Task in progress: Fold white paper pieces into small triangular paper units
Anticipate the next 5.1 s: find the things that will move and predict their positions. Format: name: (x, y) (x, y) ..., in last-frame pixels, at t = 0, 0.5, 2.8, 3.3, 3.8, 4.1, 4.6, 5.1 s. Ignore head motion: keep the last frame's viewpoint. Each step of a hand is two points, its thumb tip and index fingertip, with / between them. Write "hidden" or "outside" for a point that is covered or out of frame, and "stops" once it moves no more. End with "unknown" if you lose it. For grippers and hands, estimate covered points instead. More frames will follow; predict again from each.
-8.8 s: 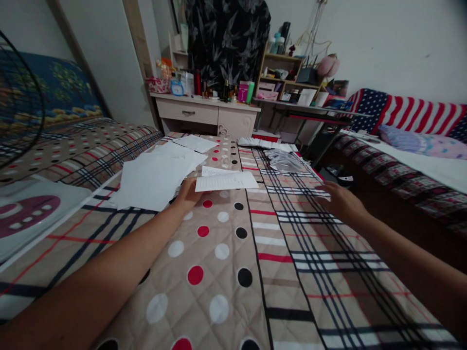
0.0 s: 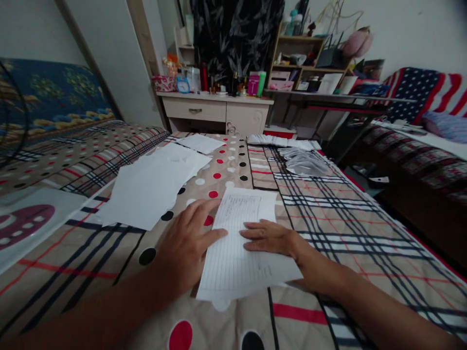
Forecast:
white printed paper sheet: (241, 241) (246, 232) (247, 214) (247, 215) (243, 218) (243, 216) (242, 214) (244, 220)
left hand: (213, 238)/(229, 231) (225, 266)/(231, 258) unknown
right hand: (264, 273)/(245, 247) (266, 254)/(255, 253) unknown

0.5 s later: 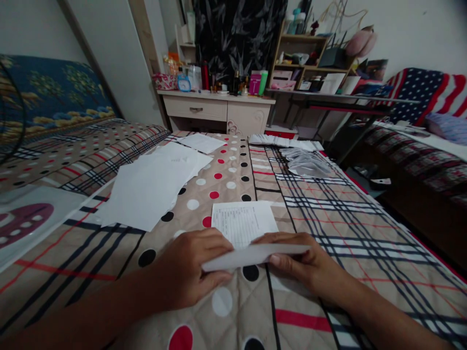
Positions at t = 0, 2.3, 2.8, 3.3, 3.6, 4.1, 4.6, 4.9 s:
white printed paper sheet: (247, 233) (247, 215) (247, 216) (243, 219) (243, 217) (242, 215) (244, 221) (242, 216)

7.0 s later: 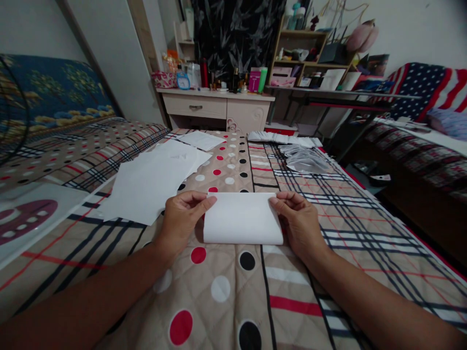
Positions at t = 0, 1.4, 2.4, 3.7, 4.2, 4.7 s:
white printed paper sheet: (243, 218) (241, 221) (243, 195) (235, 198) (247, 195) (236, 194)
left hand: (217, 198)/(211, 200) (217, 199)/(211, 202) (224, 185)/(220, 182) (226, 212)/(234, 192) (224, 209)/(233, 194) (246, 221)/(256, 209)
right hand: (271, 199)/(278, 197) (271, 200)/(277, 201) (262, 186)/(264, 183) (236, 186)/(242, 165) (200, 244)/(224, 197) (255, 219)/(256, 196)

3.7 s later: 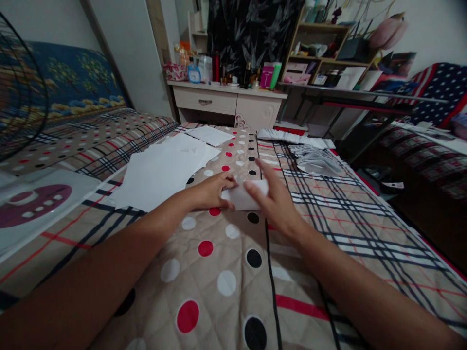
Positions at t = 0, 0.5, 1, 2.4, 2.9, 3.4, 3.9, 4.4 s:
white printed paper sheet: (243, 195) (255, 194) (244, 192) (248, 196) (255, 197) (259, 195) (248, 196) (266, 178)
left hand: (233, 209)/(242, 190) (231, 206)/(241, 191) (253, 220)/(264, 208) (237, 230)/(215, 224) (250, 204)/(244, 184) (243, 206)/(243, 183) (222, 189)/(225, 181) (219, 183)/(224, 167)
right hand: (247, 184)/(253, 163) (208, 238)/(232, 194) (262, 218)/(264, 195) (265, 244)/(267, 210) (260, 242)/(267, 209) (223, 198)/(233, 176) (270, 194)/(268, 178) (286, 187)/(286, 171)

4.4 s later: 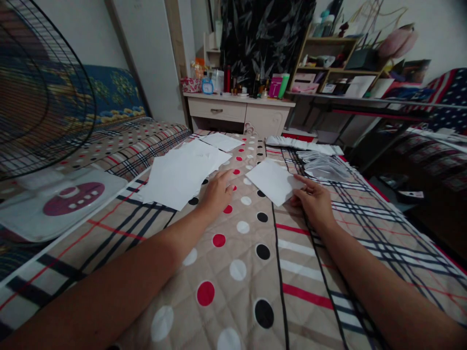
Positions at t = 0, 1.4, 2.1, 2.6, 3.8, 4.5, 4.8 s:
white printed paper sheet: (274, 181) (262, 194) (259, 191) (257, 187) (262, 197) stops
left hand: (231, 185)/(235, 170) (249, 198)/(242, 205) (251, 195)/(246, 193) (250, 191)/(247, 188) stops
right hand: (293, 190)/(294, 175) (279, 200)/(281, 206) (274, 195)/(277, 199) (272, 193)/(276, 197) (277, 190)/(282, 196) (279, 189)/(285, 196) (279, 190)/(287, 196)

